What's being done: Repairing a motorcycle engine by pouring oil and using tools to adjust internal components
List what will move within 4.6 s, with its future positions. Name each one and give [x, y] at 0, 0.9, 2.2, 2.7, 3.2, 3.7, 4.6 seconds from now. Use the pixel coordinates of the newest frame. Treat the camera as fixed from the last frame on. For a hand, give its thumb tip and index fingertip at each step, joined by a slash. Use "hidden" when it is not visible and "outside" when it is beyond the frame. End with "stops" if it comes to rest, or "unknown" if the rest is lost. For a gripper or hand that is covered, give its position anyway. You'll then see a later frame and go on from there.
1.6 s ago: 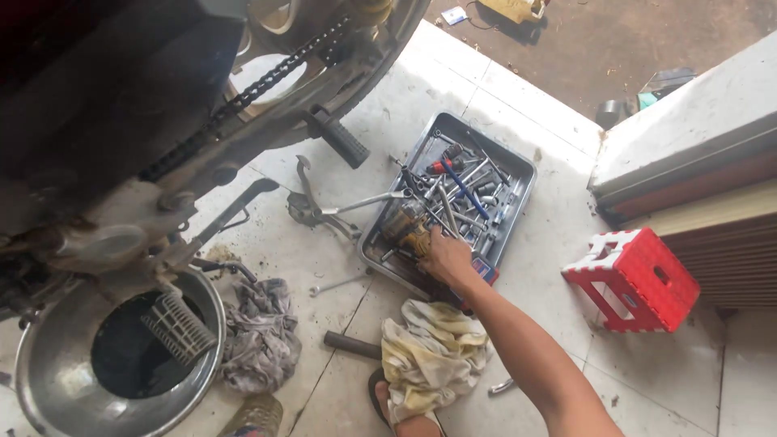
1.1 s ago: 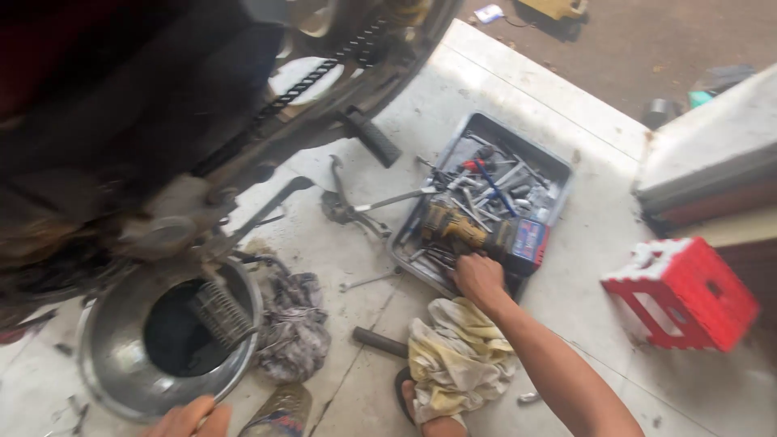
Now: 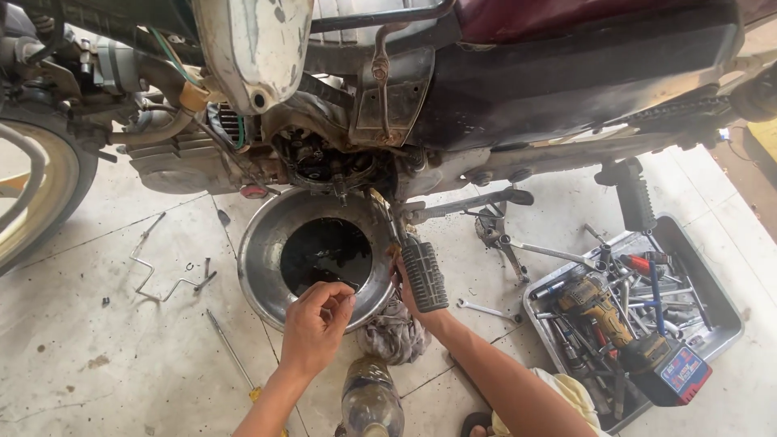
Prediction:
long-nose pliers: [393, 237] [374, 244] [379, 244] [383, 241] [387, 241] [383, 227] [384, 240]
left hand: [353, 304]/[354, 298] [357, 284]/[360, 282] [358, 292]/[357, 287] [364, 291]/[364, 285] [452, 301]/[443, 284] [453, 295]/[447, 277] [441, 291]/[441, 279]
right hand: [398, 257]/[390, 256] [369, 261]/[368, 269] [395, 254]/[383, 267] [394, 248]/[380, 259] [394, 253]/[383, 262] [360, 230]/[362, 235] [363, 237]/[363, 241]

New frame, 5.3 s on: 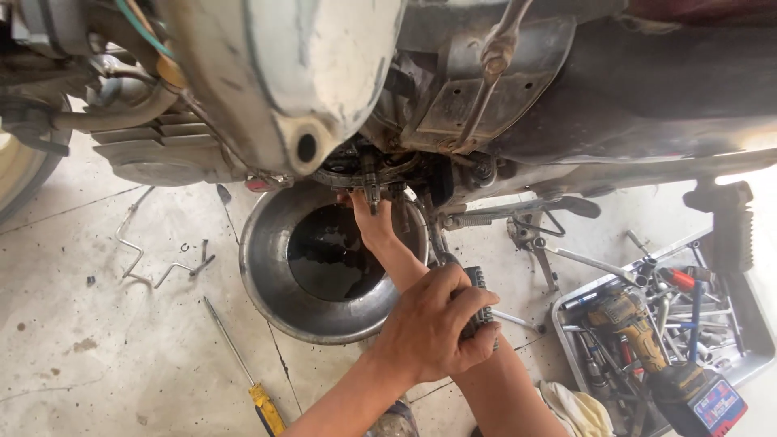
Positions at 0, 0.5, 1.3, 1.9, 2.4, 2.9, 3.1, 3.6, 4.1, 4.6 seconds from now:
long-nose pliers: [403, 236] [412, 268] [577, 326] [397, 222] hidden hidden hidden hidden [424, 260] [557, 374]
left hand: [490, 323]/[490, 300] [389, 186]/[390, 207] [380, 191]/[391, 196] [378, 194]/[383, 190] [363, 198]/[363, 190] [321, 217]/[314, 208] [360, 239]/[355, 216] [368, 210]/[391, 179] [351, 239]/[370, 221] [397, 193]/[398, 199]
right hand: [351, 195]/[345, 194] [382, 275]/[394, 311] [582, 336]/[572, 312] [426, 213]/[440, 202] [413, 197]/[429, 211] [390, 149]/[414, 171] [420, 178]/[436, 178] [415, 153]/[425, 173] [456, 217]/[462, 244] [545, 375]/[538, 373]

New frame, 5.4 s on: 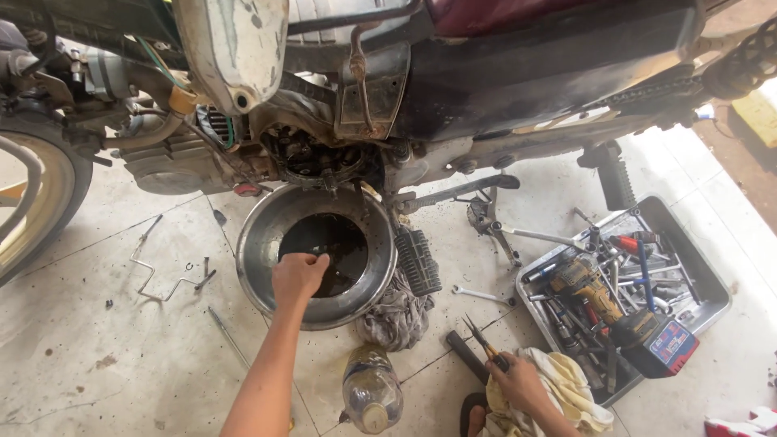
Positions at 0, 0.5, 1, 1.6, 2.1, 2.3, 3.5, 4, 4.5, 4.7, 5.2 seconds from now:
long-nose pliers: [489, 350] [486, 326] [486, 326] hidden hidden hidden hidden hidden hidden hidden hidden
clear plastic bottle with blue label: [370, 387] [370, 387] [378, 373] [444, 323] [451, 313] stops
left hand: [326, 258]/[319, 274] [276, 282]/[279, 274] [355, 203]/[365, 209] [368, 188]/[372, 185] [367, 191]/[373, 186] [372, 185]/[381, 187] [369, 194]/[370, 190] [368, 194]/[375, 191] [371, 196]/[375, 188] [371, 195]/[374, 191] [367, 189]/[378, 184]
right hand: [488, 366]/[494, 367] [440, 394]/[444, 337] [376, 408]/[388, 340] [424, 293]/[438, 286] [423, 280]/[433, 269] [421, 277]/[430, 273] [418, 277]/[435, 273] [418, 273]/[434, 270] [418, 273]/[437, 275] stops

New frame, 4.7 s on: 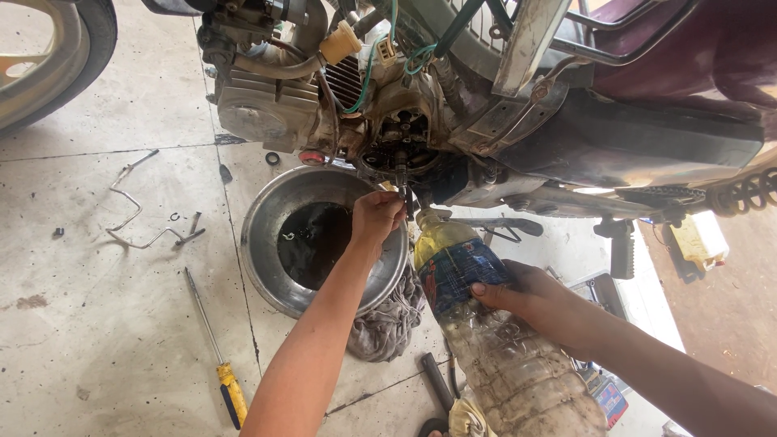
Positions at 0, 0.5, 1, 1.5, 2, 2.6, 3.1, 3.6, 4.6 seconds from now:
left hand: [400, 202]/[401, 198] [399, 195]/[406, 193] [409, 194]/[415, 200] [406, 205]/[411, 208] [408, 201]/[414, 198] [407, 202]/[416, 207] [400, 200]/[405, 197] [398, 201]/[402, 197] [395, 203]/[394, 189]

